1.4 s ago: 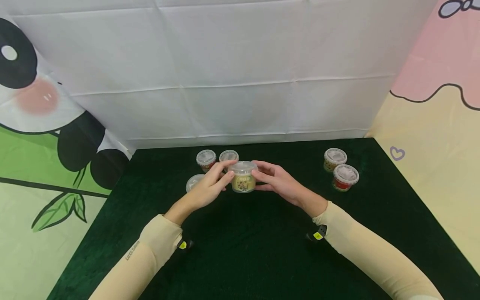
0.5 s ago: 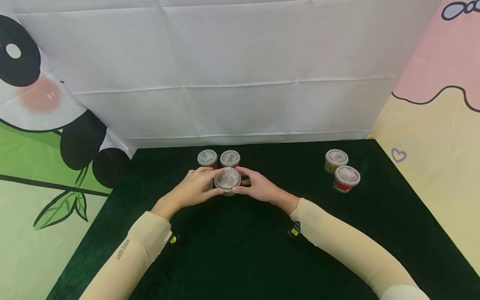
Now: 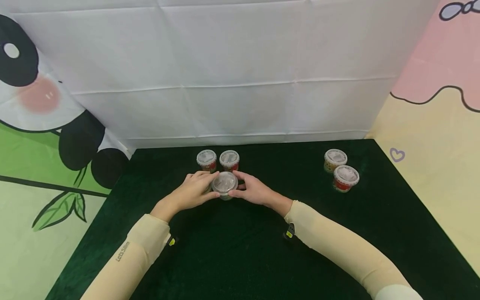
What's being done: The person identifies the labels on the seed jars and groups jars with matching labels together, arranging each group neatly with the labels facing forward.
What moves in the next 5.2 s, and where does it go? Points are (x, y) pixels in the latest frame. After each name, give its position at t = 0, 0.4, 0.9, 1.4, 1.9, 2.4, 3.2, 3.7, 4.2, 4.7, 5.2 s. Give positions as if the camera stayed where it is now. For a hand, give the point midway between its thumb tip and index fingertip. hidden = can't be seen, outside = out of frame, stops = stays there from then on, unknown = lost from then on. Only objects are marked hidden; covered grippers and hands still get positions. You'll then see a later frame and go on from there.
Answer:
left hand: (213, 183) (213, 187) (213, 186) (213, 186) (216, 184) (240, 175) (305, 179) (323, 176) (327, 178) (331, 180) (331, 181)
right hand: (225, 180) (224, 180) (224, 180) (224, 180) (227, 181) (251, 174) (333, 155) (344, 167) (344, 171) (343, 174) (342, 175)

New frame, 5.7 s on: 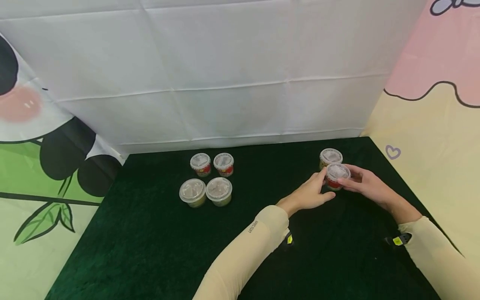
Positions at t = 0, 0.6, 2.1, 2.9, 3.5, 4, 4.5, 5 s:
red-labeled seed jar: (337, 177) (322, 175) (285, 167) (272, 166) (268, 166) (265, 166) stops
left hand: (323, 179) (309, 175) (272, 162) (259, 161) (256, 161) (252, 161) (249, 160) (247, 159)
right hand: (333, 172) (318, 169) (283, 164) (270, 161) (266, 162) (265, 161) stops

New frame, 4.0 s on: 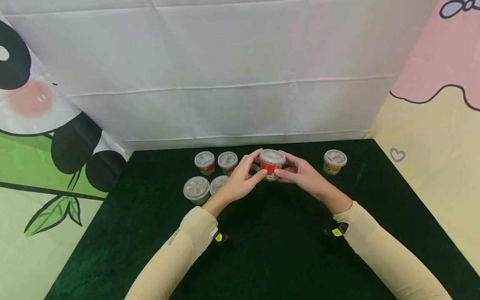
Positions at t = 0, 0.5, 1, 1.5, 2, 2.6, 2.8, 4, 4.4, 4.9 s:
red-labeled seed jar: (271, 165) (269, 164) (268, 163) (266, 163) (265, 163) (265, 162) (264, 162) (261, 162) (260, 161) (256, 159)
left hand: (258, 160) (255, 158) (253, 158) (252, 156) (252, 157) (252, 156) (252, 156) (245, 155) (244, 155) (240, 154)
right hand: (270, 160) (269, 158) (269, 157) (268, 153) (268, 154) (268, 153) (267, 153) (263, 157) (262, 155) (260, 153)

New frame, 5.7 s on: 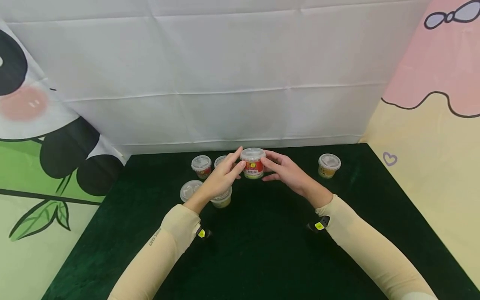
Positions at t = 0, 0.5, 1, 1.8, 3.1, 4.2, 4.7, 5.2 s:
left hand: (237, 154) (235, 152) (233, 151) (235, 154) (236, 164) (236, 162) stops
right hand: (254, 154) (252, 154) (249, 151) (244, 153) (241, 162) (242, 162) (242, 161) (249, 161)

